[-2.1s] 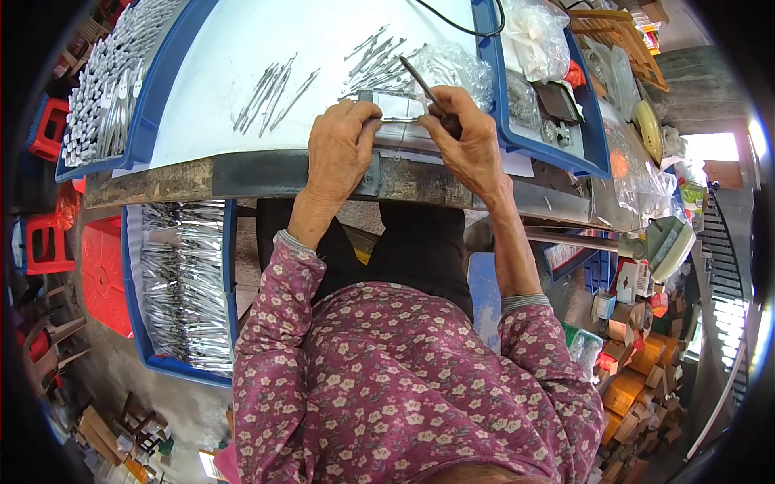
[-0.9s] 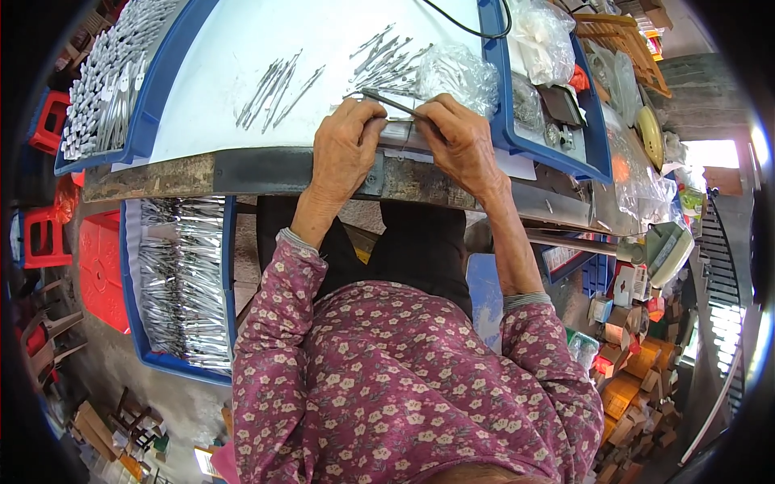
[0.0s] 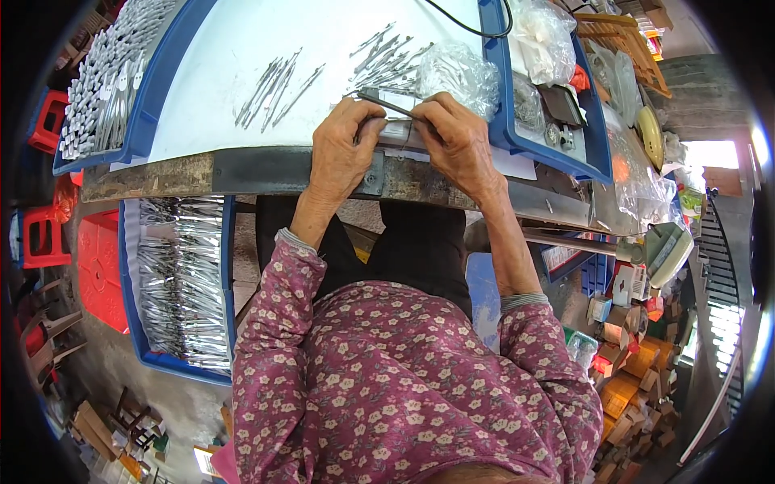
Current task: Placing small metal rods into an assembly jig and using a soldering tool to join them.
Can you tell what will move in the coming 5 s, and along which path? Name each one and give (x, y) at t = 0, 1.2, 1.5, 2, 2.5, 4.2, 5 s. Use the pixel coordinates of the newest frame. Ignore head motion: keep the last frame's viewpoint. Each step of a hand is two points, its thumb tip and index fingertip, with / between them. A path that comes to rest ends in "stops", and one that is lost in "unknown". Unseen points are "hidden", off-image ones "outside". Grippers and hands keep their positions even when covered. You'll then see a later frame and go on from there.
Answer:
dark-handled metal tool: (400, 110) (391, 124) (390, 128) (392, 119) (433, 108) (506, 116) (410, 230)
thin metal rod: (397, 119) (395, 119) (395, 121) (393, 123) (396, 119) (403, 122) (255, 113)
left hand: (380, 124)/(379, 116) (379, 122)/(380, 115) (380, 122)/(380, 114) (381, 122)/(380, 115) (381, 121)/(379, 114) (377, 123)/(377, 118) (256, 117)/(251, 116)
right hand: (421, 128)/(419, 116) (422, 131)/(420, 117) (425, 129)/(419, 119) (421, 125)/(415, 118) (419, 116)/(412, 104) (463, 112)/(470, 111) (387, 246)/(394, 231)

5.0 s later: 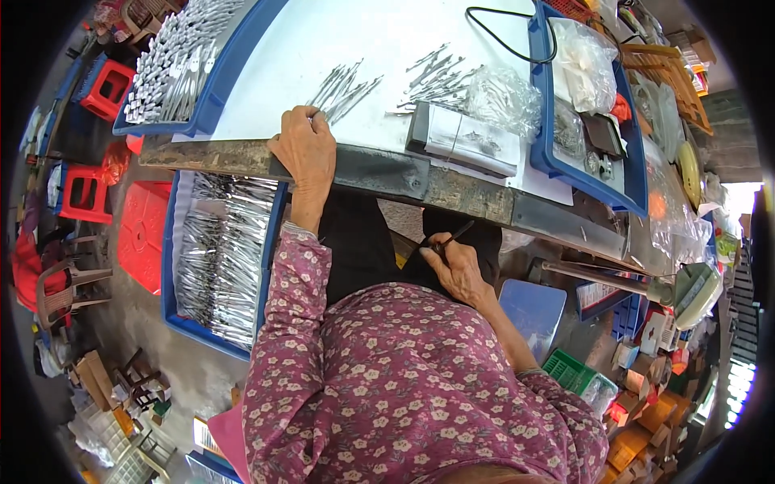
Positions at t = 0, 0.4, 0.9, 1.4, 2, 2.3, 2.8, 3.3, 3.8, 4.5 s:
dark-handled metal tool: (448, 240) (453, 247) (452, 249) (454, 247) (454, 243) (458, 253) (481, 234) (513, 201) (532, 73) (490, 72)
pile of thin metal rods: (436, 81) (436, 81) (436, 81) (447, 77) (443, 75) (444, 73) (441, 67) (427, 66) (415, 74) (417, 88)
left hand: (318, 115)/(314, 114) (350, 112)/(352, 105) (363, 89)/(366, 81) (436, 115)/(450, 54) (441, 106)/(444, 47) (444, 106)/(444, 53) (450, 105)/(452, 61) (433, 82)/(440, 60) (422, 89)/(428, 69) (406, 105)/(411, 89)
right hand: (424, 252)/(433, 238) (433, 262)/(441, 253) (432, 262)/(440, 253) (432, 262)/(440, 253) (431, 259)/(439, 252) (437, 264)/(445, 256) (464, 243)/(471, 234) (487, 217)/(489, 209) (526, 108)/(524, 100) (506, 104)/(508, 102)

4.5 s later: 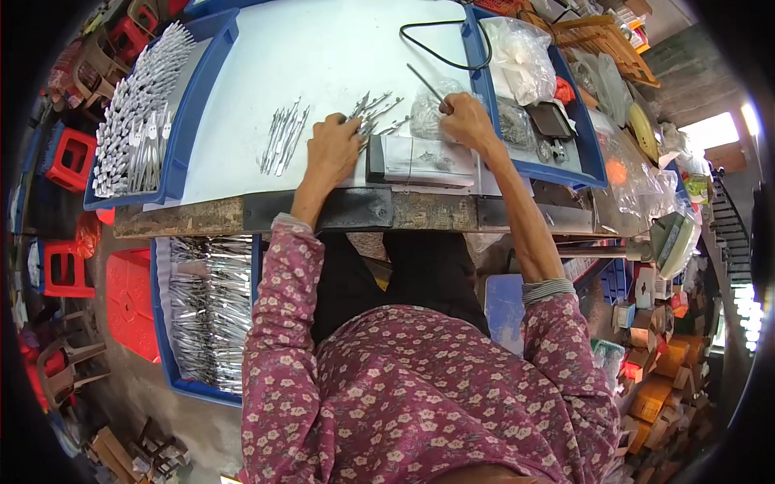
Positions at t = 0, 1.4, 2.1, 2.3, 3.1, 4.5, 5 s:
dark-handled metal tool: (430, 88) (445, 145) (469, 177) (465, 187) (454, 192) (405, 238) (416, 201)
thin metal rod: hidden (332, 117) (421, 249) (427, 260) (391, 222) (387, 214) (401, 181)
pile of thin metal rods: (364, 119) (353, 132) stops
small white plastic piece: hidden (417, 156) (435, 197) (436, 215) (410, 209) (381, 207) (395, 180)
left hand: (357, 138)/(359, 121) (341, 131)/(338, 118) (404, 249)/(412, 239) (424, 269)/(418, 244) (390, 226)/(389, 213) (387, 223)/(382, 218) (391, 184)/(385, 174)
right hand: (451, 115)/(452, 113) (422, 169)/(411, 160) (440, 209)/(433, 204) (444, 227)/(437, 218) (419, 222)/(421, 212) (408, 237)/(400, 218) (434, 199)/(415, 187)

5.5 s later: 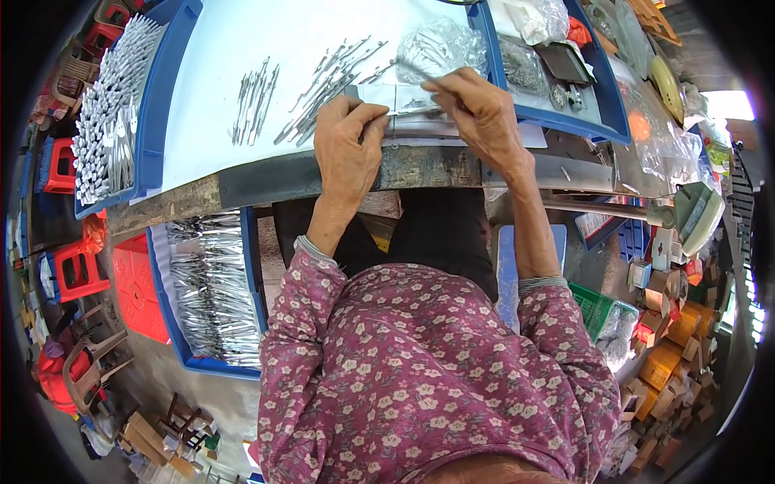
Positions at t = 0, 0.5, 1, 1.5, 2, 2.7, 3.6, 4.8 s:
dark-handled metal tool: (430, 82) (454, 75) (484, 72) (520, 84) (442, 12) (412, 36) (435, 13) (479, 123)
thin metal rod: (402, 113) (395, 116) (399, 115) (410, 110) (424, 106) (247, 114) hidden hidden
left hand: (382, 120)/(381, 110) (384, 121)/(384, 117) (385, 123)/(384, 115) (382, 121)/(382, 114) (399, 116)/(399, 110) (253, 116)/(247, 114) (293, 94)/(291, 96) (376, 125)/(375, 113)
right hand: (438, 98)/(430, 84) (417, 94)/(426, 75) (443, 83)/(454, 77) (476, 81)/(484, 82) (454, 41)/(451, 35) (438, 53)/(443, 50) (442, 39)/(443, 31) (442, 115)/(444, 108)

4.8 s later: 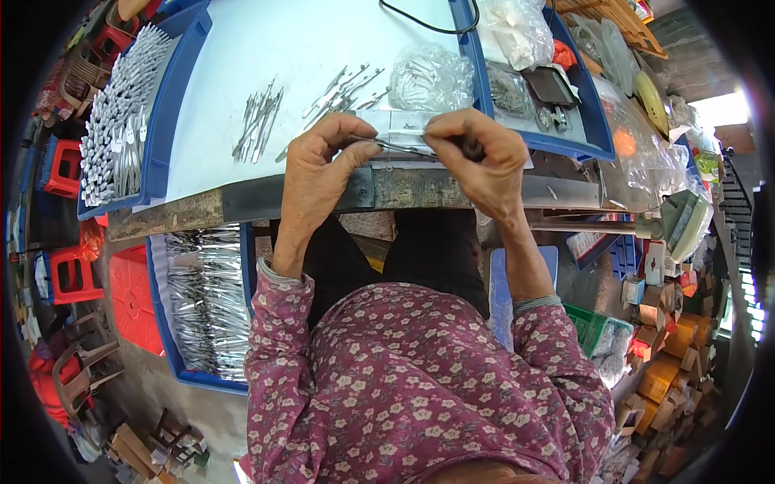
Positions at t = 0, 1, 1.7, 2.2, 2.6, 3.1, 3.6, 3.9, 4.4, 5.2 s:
dark-handled metal tool: (467, 145) (415, 134) (437, 94) (448, 100) (460, 102) (465, 59) (401, 60) (400, 63) (416, 46) (460, 78)
thin metal rod: (397, 146) (401, 130) (393, 137) (395, 136) (401, 140) (416, 133) (288, 133) (267, 127) hidden hidden
left hand: (374, 147)/(373, 136) (385, 134)/(385, 128) (383, 139)/(382, 136) (382, 140)/(382, 138) (380, 140)/(379, 137) (397, 142)/(399, 134) (298, 132)/(295, 128) (270, 132)/(267, 131) (301, 115)/(301, 114) (303, 112)/(302, 108)
right hand: (433, 139)/(435, 132) (443, 139)/(430, 130) (405, 117)/(412, 101) (414, 116)/(430, 112) (429, 116)/(445, 116) (447, 65)/(451, 63) (427, 77)/(428, 76) (424, 77)/(424, 74) (426, 67)/(435, 65) (427, 84)/(427, 79)

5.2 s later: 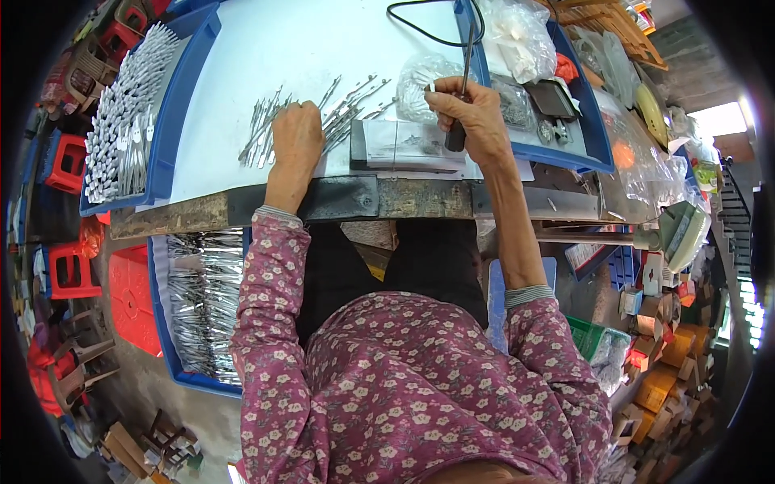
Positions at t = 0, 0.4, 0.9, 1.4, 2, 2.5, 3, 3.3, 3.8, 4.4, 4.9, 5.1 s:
dark-handled metal tool: (464, 91) (472, 106) (461, 120) (458, 121) (452, 121) (411, 168) (410, 180) (410, 180) (410, 167) (463, 113) (441, 110) (487, 113)
thin metal rod: (325, 98) (315, 104) (409, 158) (422, 182) (417, 174) (401, 162) (399, 165) (399, 166) (401, 155) stops
small white plastic piece: (431, 87) (436, 112) (425, 139) (410, 141) (427, 140) (409, 150) hidden hidden hidden hidden hidden hidden
left hand: (308, 120)/(307, 116) (301, 108)/(299, 100) (378, 147)/(382, 144) (399, 168)/(403, 165) (391, 165)/(394, 159) (382, 159)/(387, 155) (383, 159)/(387, 153) (384, 158)/(388, 152) (383, 155)/(388, 149) (388, 154)/(386, 150) stops
right hand: (431, 96)/(431, 91) (436, 120)/(436, 104) (426, 150)/(424, 133) (421, 153)/(418, 146) (419, 154)/(424, 148) (418, 175)/(412, 153) (427, 179)/(414, 161) (426, 178)/(413, 161) (433, 166)/(416, 153) (420, 127)/(415, 113) (407, 135)/(416, 117) (426, 121)/(443, 103)

